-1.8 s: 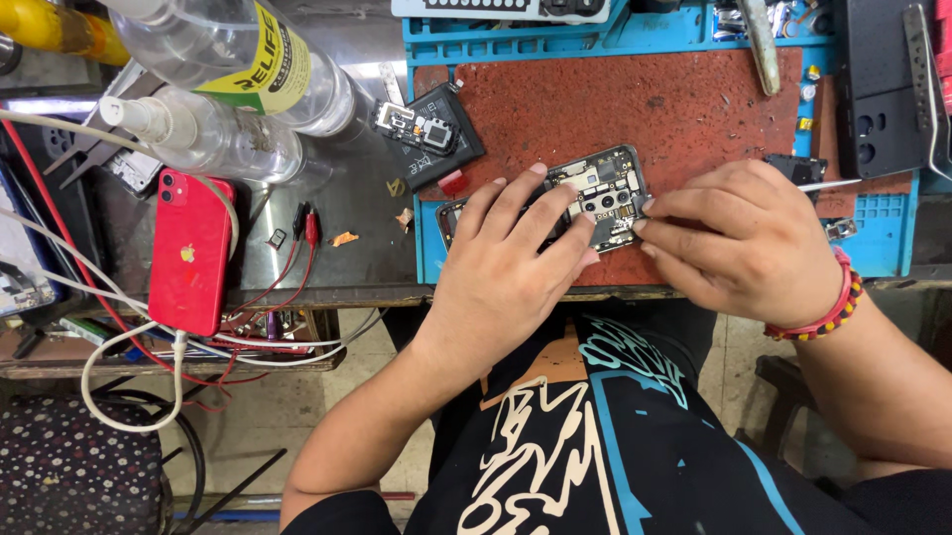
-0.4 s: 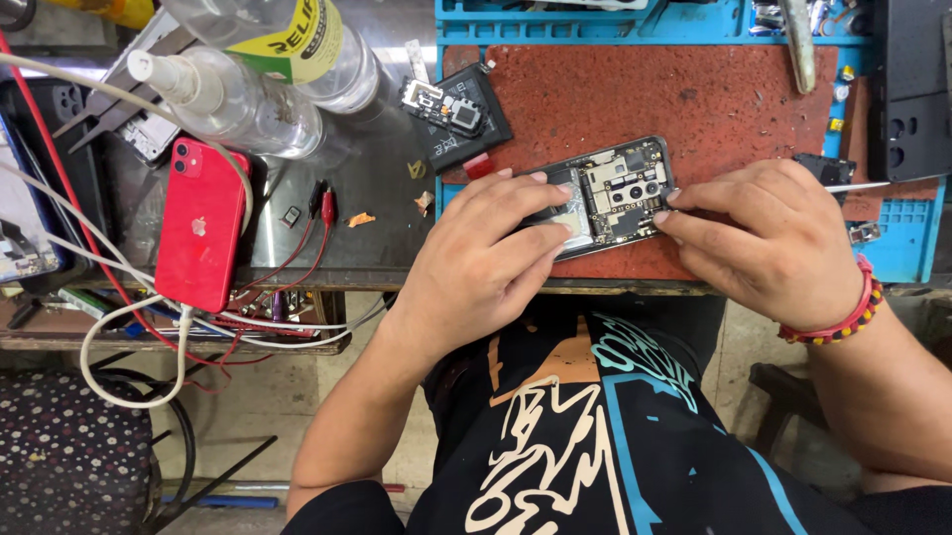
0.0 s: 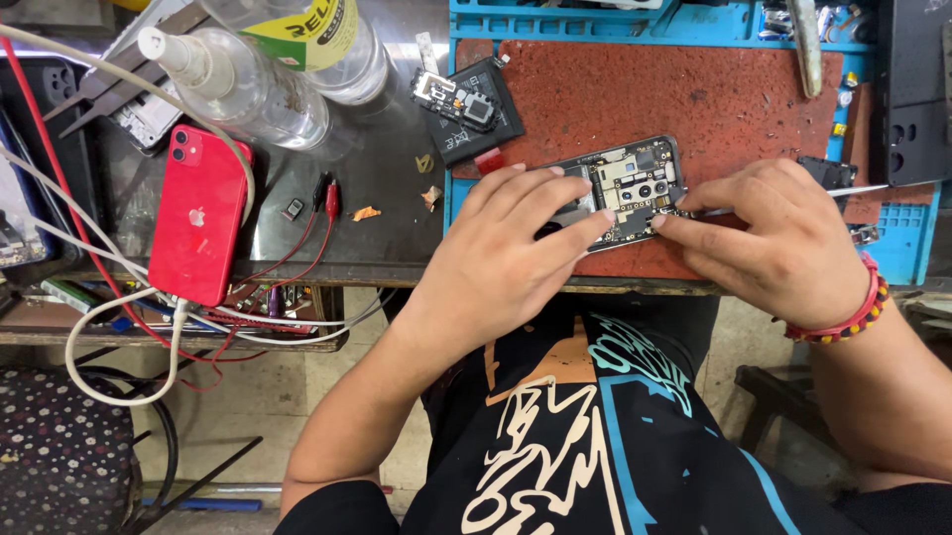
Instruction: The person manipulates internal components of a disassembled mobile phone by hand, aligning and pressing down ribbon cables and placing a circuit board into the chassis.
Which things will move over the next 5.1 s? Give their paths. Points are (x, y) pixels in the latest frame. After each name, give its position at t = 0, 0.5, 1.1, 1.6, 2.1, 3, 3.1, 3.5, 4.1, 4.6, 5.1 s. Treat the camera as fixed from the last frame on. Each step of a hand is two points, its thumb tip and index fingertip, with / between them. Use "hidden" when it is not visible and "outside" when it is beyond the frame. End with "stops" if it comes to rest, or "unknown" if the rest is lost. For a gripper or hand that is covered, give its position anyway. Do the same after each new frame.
left hand: (580, 254)/(604, 217) (592, 255)/(604, 237) (590, 255)/(596, 245) (587, 255)/(595, 243) (586, 256)/(597, 239) (589, 261)/(608, 237) (587, 260)/(607, 237) (591, 257)/(630, 224) (594, 259)/(628, 225) stops
right hand: (691, 246)/(662, 223) (688, 246)/(659, 223) (691, 249)/(641, 230) (692, 252)/(638, 230) (692, 252)/(652, 223) (687, 224)/(674, 193) (692, 227)/(681, 194) (689, 229)/(674, 209) (689, 212)/(675, 174) (699, 227)/(673, 179) (687, 219)/(665, 173)

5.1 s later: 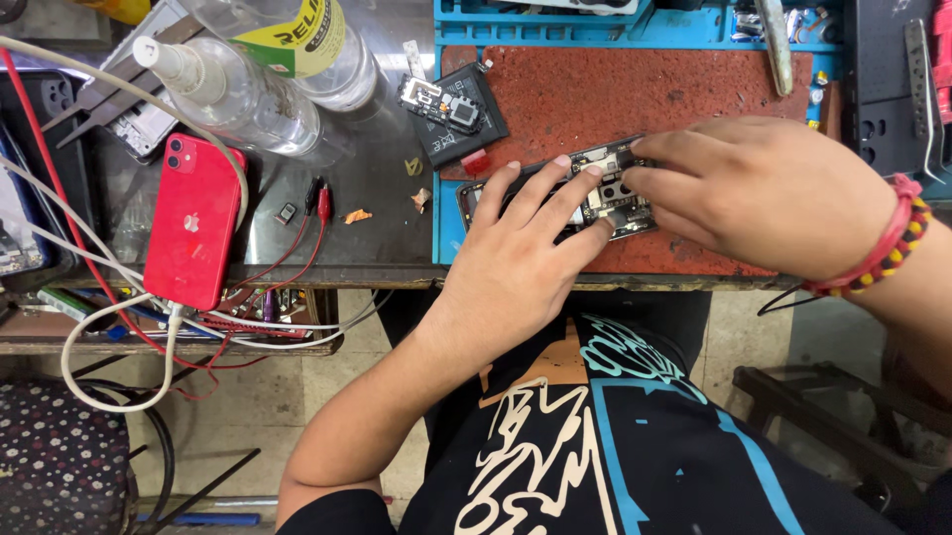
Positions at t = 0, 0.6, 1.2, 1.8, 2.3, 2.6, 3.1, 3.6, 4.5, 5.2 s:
left hand: (576, 258)/(600, 224) (596, 263)/(602, 225) (592, 263)/(601, 226) (591, 270)/(602, 231) (594, 269)/(603, 229) (589, 269)/(606, 232) stops
right hand: (662, 218)/(640, 175) (663, 253)/(649, 227) (656, 241)/(644, 209) (660, 252)/(650, 222) (661, 255)/(657, 219) (661, 255)/(657, 221) (656, 254)/(653, 220) (654, 255)/(645, 220) (648, 253)/(639, 210) (644, 249)/(642, 209)

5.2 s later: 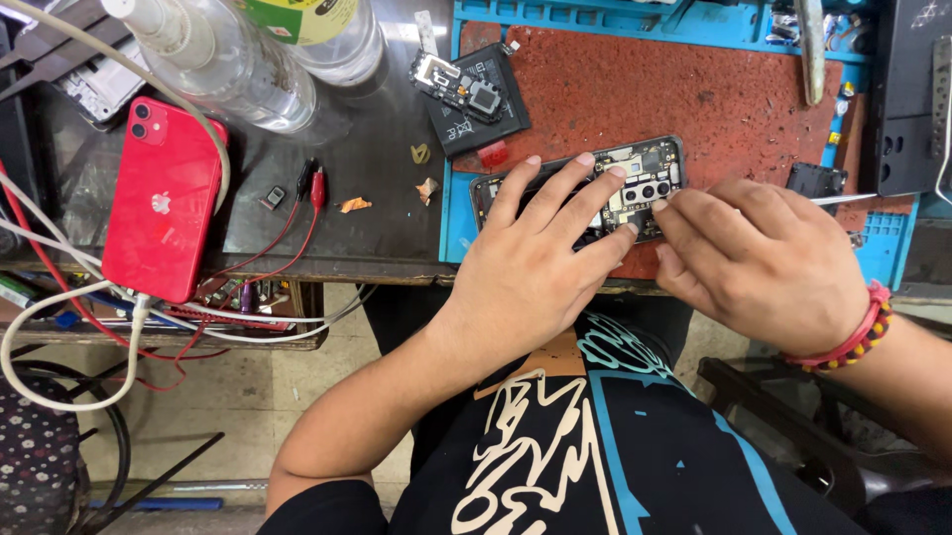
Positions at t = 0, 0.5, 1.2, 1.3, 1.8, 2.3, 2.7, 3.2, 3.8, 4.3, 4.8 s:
disassembled phone with exposed circuit board: (580, 195) (578, 195) (586, 189) (590, 191) (605, 197) (601, 197) (601, 191) (597, 190) (602, 191) (604, 198) (606, 199)
left hand: (604, 269)/(624, 231) (605, 265)/(625, 229) (613, 260)/(661, 217) (616, 261)/(672, 203) (601, 263)/(615, 144) (609, 268)/(627, 211) (643, 276)/(662, 211) (650, 272)/(656, 211) (642, 269)/(683, 213) (605, 265)/(613, 188) (609, 267)/(616, 195)
right hand: (665, 248)/(667, 206) (658, 248)/(659, 208) (693, 223)/(697, 193) (696, 222)/(699, 200) (670, 257)/(656, 219) (668, 262)/(657, 223) (675, 260)/(668, 225) (691, 237)/(691, 215) (693, 237)/(688, 214) (693, 241)/(687, 217) (729, 217)/(723, 194)

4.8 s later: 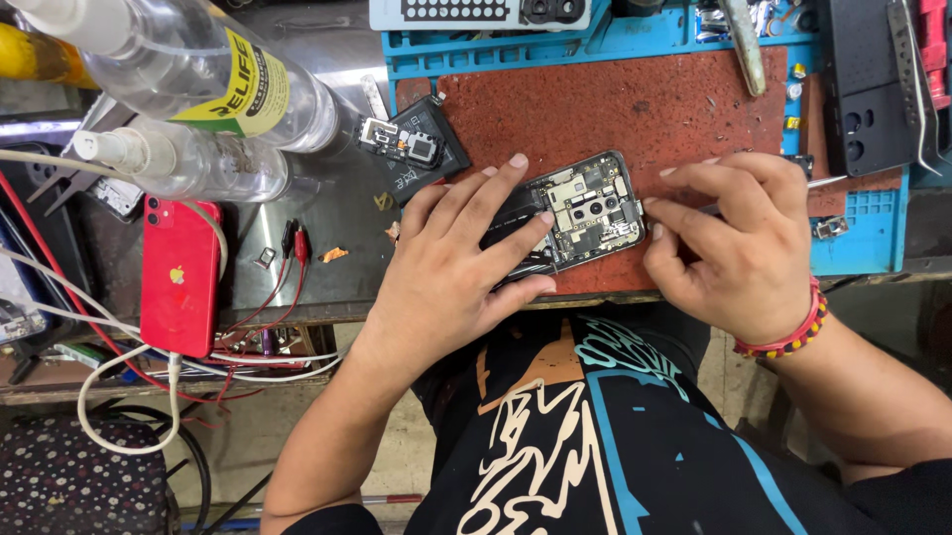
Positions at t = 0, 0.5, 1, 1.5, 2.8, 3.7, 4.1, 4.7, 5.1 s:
left hand: (550, 289)/(543, 220) (549, 283)/(545, 221) (544, 278)/(539, 215) (549, 281)/(543, 208) (550, 294)/(549, 208) (554, 294)/(546, 196) (555, 295)/(547, 198) (547, 281)/(540, 198) (531, 272)/(516, 193)
right hand: (668, 223)/(653, 203) (650, 236)/(637, 206) (655, 236)/(644, 205) (659, 235)/(647, 207) (660, 229)/(651, 210) (659, 229)/(649, 213) (660, 228)/(650, 211) (584, 235)/(580, 216) (551, 222)/(537, 196)

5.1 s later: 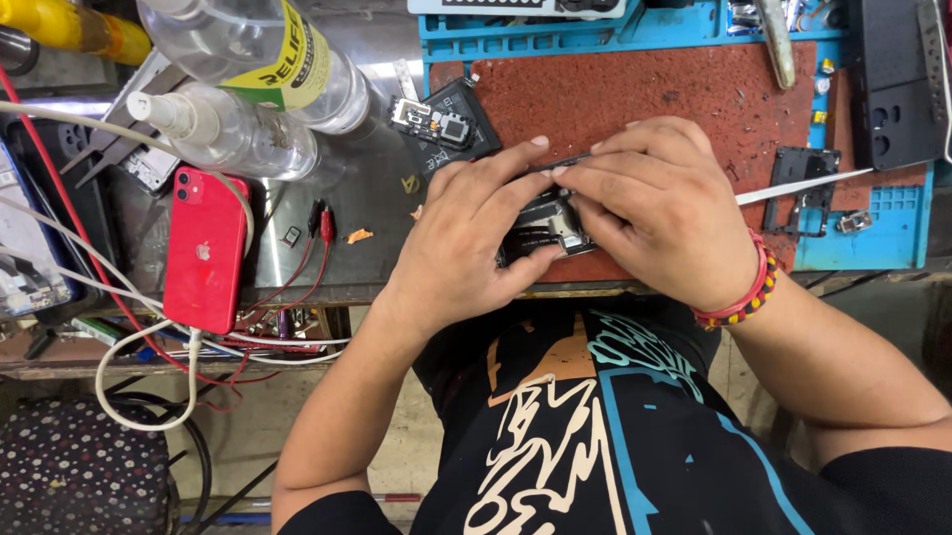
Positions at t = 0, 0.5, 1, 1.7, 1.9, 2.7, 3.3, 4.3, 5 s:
disassembled phone with exposed circuit board: (553, 214) (554, 209) (553, 208) (561, 208) (559, 210) (568, 206) stops
left hand: (555, 253)/(547, 171) (552, 251)/(542, 175) (554, 247)/(569, 177) (557, 244)/(571, 180) (555, 245)/(570, 185) (548, 251)/(550, 200) (565, 276)/(562, 233) (569, 274)/(576, 222) (582, 285)/(574, 233)
right hand: (578, 203)/(566, 176) (583, 199)/(575, 177) (598, 197)/(589, 175) (615, 218)/(577, 191) (616, 216)/(578, 192) (711, 202)/(701, 182) (701, 205)/(688, 188) (600, 263)/(600, 243) (604, 264)/(601, 220)

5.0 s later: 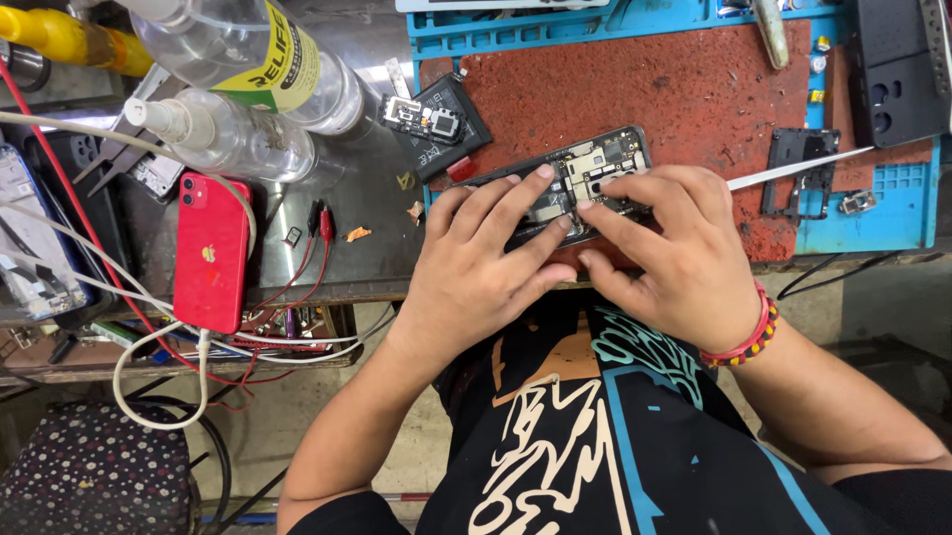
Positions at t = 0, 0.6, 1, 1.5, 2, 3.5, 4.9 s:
left hand: (570, 275)/(561, 224) (567, 277)/(562, 223) (571, 286)/(560, 218) (568, 285)/(550, 224) (560, 281)/(547, 230) (534, 240)/(537, 209) (518, 242)/(537, 215)

